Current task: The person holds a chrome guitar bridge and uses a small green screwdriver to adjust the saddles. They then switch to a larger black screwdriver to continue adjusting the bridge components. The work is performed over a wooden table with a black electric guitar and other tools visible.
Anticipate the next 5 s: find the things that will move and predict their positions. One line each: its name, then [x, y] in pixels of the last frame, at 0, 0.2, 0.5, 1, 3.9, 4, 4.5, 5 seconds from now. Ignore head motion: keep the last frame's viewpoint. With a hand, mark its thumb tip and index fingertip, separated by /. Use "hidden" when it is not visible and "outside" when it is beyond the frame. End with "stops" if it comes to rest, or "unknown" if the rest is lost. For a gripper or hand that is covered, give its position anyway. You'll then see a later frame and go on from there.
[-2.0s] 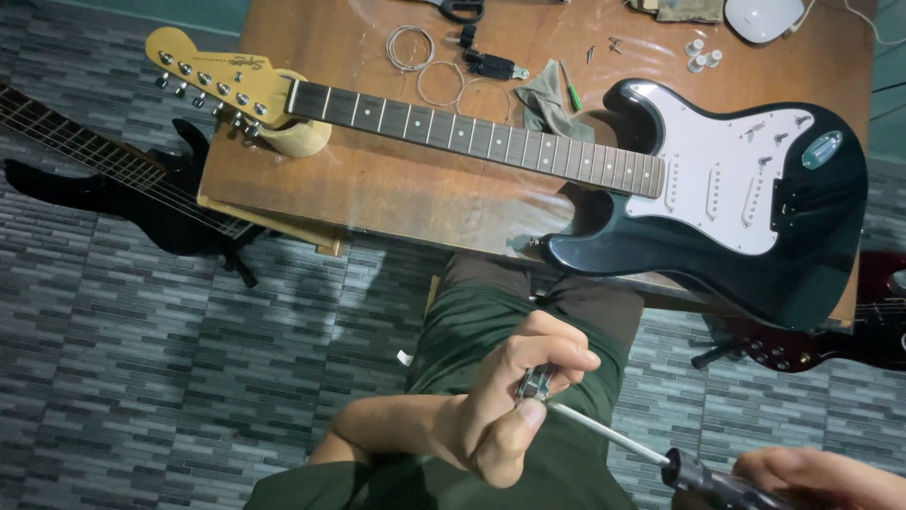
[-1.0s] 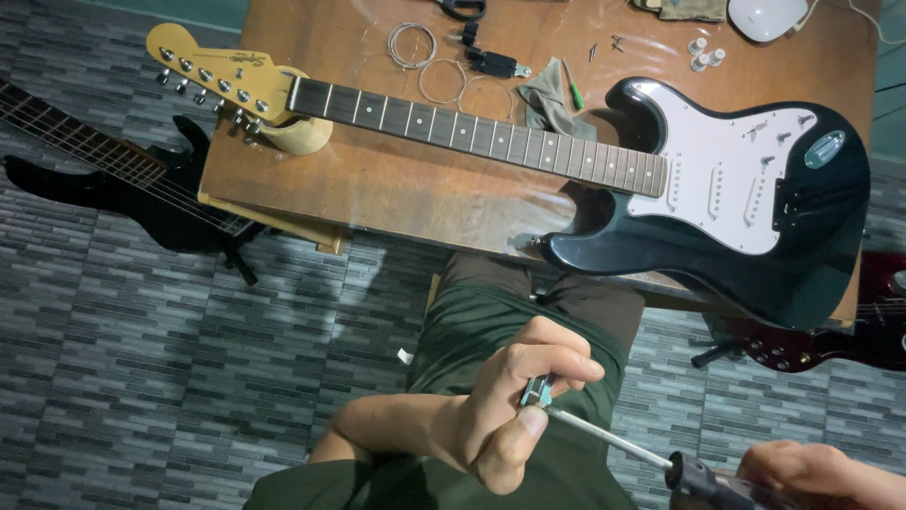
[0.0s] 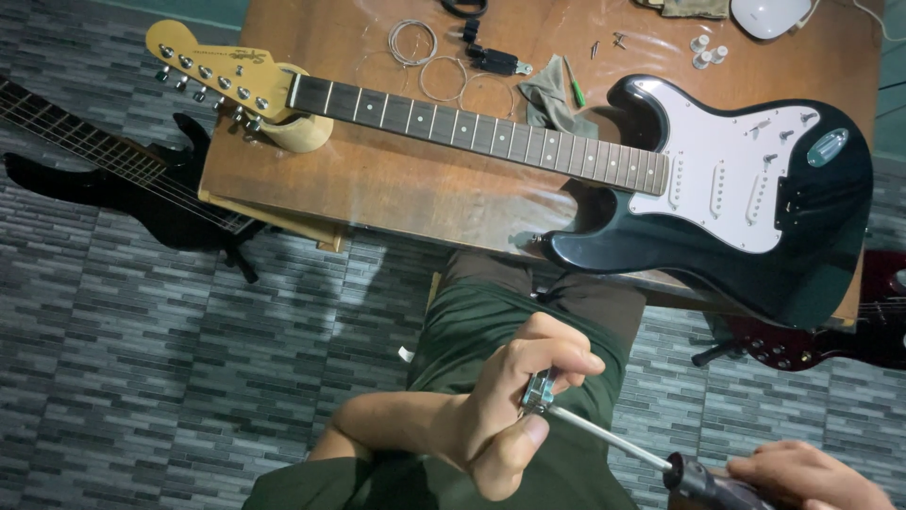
chrome guitar bridge: [537, 394] [537, 393] [537, 390] [537, 390] [553, 353] [557, 351] [578, 355] [580, 354]
large black-handled screwdriver: [684, 473] [686, 476] [683, 476] [680, 474] [768, 421] [809, 393] [663, 394] [644, 415]
left hand: [542, 421]/[589, 365] [544, 416]/[591, 364] [542, 416]/[589, 365] [543, 415]/[588, 367] [554, 383]/[584, 291] [568, 382]/[588, 288] [585, 402]/[603, 279] [591, 397]/[610, 286]
right hand: [784, 486]/[737, 464] [755, 497]/outside outside/[731, 465] [773, 484]/[765, 503] [781, 392]/[822, 417] [786, 416]/[815, 399] [602, 364]/[604, 354] [592, 368]/[600, 355]

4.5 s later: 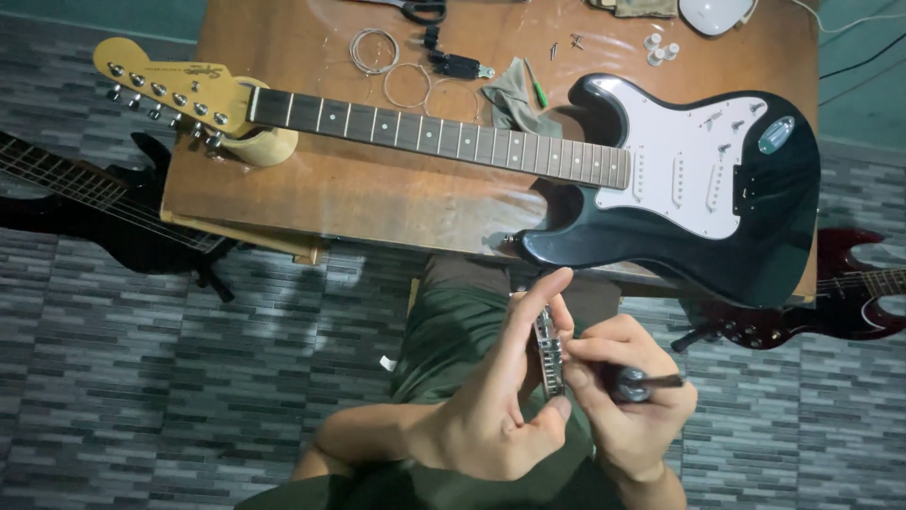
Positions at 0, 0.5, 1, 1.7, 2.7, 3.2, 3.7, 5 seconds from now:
chrome guitar bridge: [548, 353] [550, 352] [551, 357] [550, 357] [546, 367] [536, 367] [540, 365] [536, 351]
large black-handled screwdriver: [631, 384] [615, 406] [619, 409] [618, 407] [672, 398] [700, 422] [692, 431] [712, 436]
left hand: [557, 399]/[565, 277] [564, 393]/[573, 283] [560, 396]/[580, 287] [559, 403]/[576, 287] [542, 359]/[598, 303] [543, 355]/[589, 318] [542, 351]/[593, 314] [538, 390]/[576, 293]
right hand: [572, 359]/[574, 349] [563, 365]/[570, 351] [572, 369]/[569, 357] [571, 368]/[567, 357] [657, 417]/[632, 347] [755, 450]/[745, 420] [825, 439]/[742, 410] [809, 500]/[793, 447]

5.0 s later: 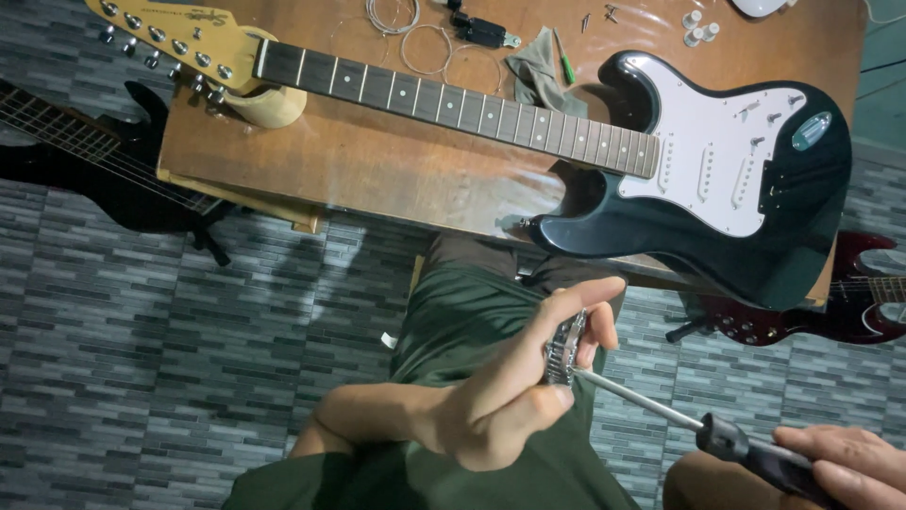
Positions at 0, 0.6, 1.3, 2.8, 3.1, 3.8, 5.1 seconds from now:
chrome guitar bridge: [565, 348] [566, 352] [560, 361] [572, 375] [570, 360] [594, 346] [576, 376]
large black-handled screwdriver: [719, 436] [728, 433] [728, 447] [737, 463] [746, 431] [658, 395] [615, 466]
left hand: [563, 389]/[614, 289] [570, 391]/[613, 296] [575, 389]/[606, 300] [584, 398]/[626, 314] [572, 402]/[629, 307] [583, 386]/[608, 325] [564, 391]/[569, 346]
right hand: [813, 507]/[803, 454] [796, 455]/[793, 431] [809, 441]/[770, 442] [826, 477]/[773, 450] [823, 470]/[795, 402] [591, 364]/[614, 342] [593, 396]/[595, 391]

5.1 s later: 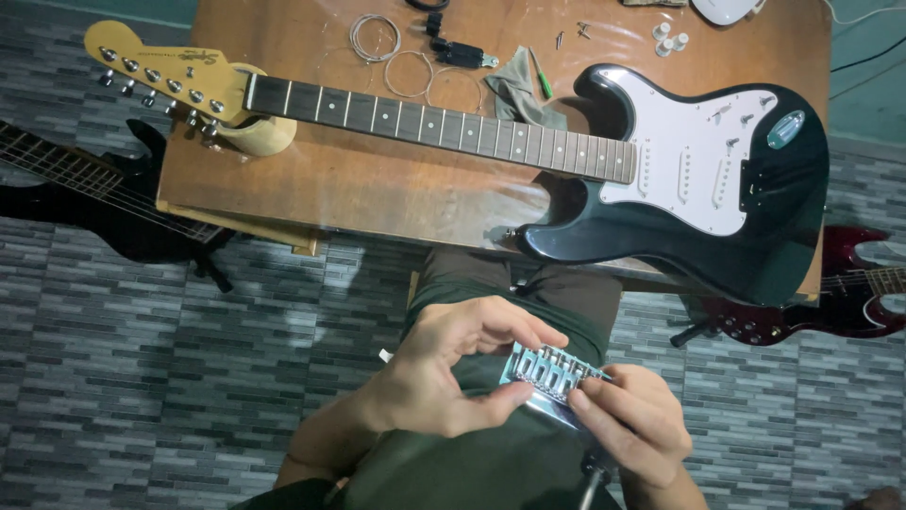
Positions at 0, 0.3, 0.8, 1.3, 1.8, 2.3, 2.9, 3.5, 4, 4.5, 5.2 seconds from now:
chrome guitar bridge: [552, 377] [552, 375] [559, 378] [559, 373] [565, 386] [581, 423] [579, 431] [579, 425] [581, 400] [583, 407] [582, 419]
large black-handled screwdriver: [597, 465] [602, 454] [634, 434] [637, 426] [687, 340] [704, 344] [685, 344] [681, 335] [675, 312] [667, 315] [657, 315]
left hand: [535, 390]/[536, 346] [545, 394]/[541, 346] [525, 374]/[539, 369] [528, 373]/[537, 369] [527, 394]/[533, 393] [545, 418]/[554, 420] [546, 424]/[551, 425] [545, 408]/[552, 415] [542, 378]/[551, 390] [547, 385]/[554, 397] [546, 394]/[555, 404]
right hand: [575, 397]/[575, 392] [577, 399]/[575, 387] [586, 384]/[586, 369] [583, 382]/[585, 360] [726, 372]/[759, 323] [800, 325]/[839, 208] [762, 318]/[801, 207] [759, 304]/[794, 195] [746, 282]/[773, 172] [753, 291]/[744, 169] [771, 289]/[689, 213]

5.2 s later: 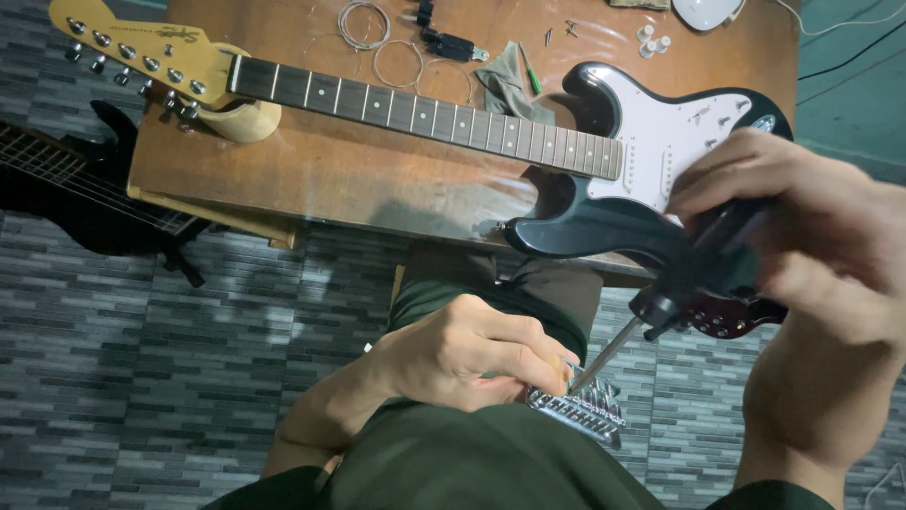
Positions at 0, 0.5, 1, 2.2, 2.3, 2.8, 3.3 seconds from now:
large black-handled screwdriver: [657, 303] [667, 319] [665, 317] [664, 314] [661, 311] [659, 302] [666, 298]
right hand: [770, 277]/[688, 204] [734, 277]/[707, 230] [708, 277]/[696, 230] [719, 286]/[703, 232] [709, 292]/[709, 240] [712, 274]/[713, 215] [719, 273]/[708, 206]

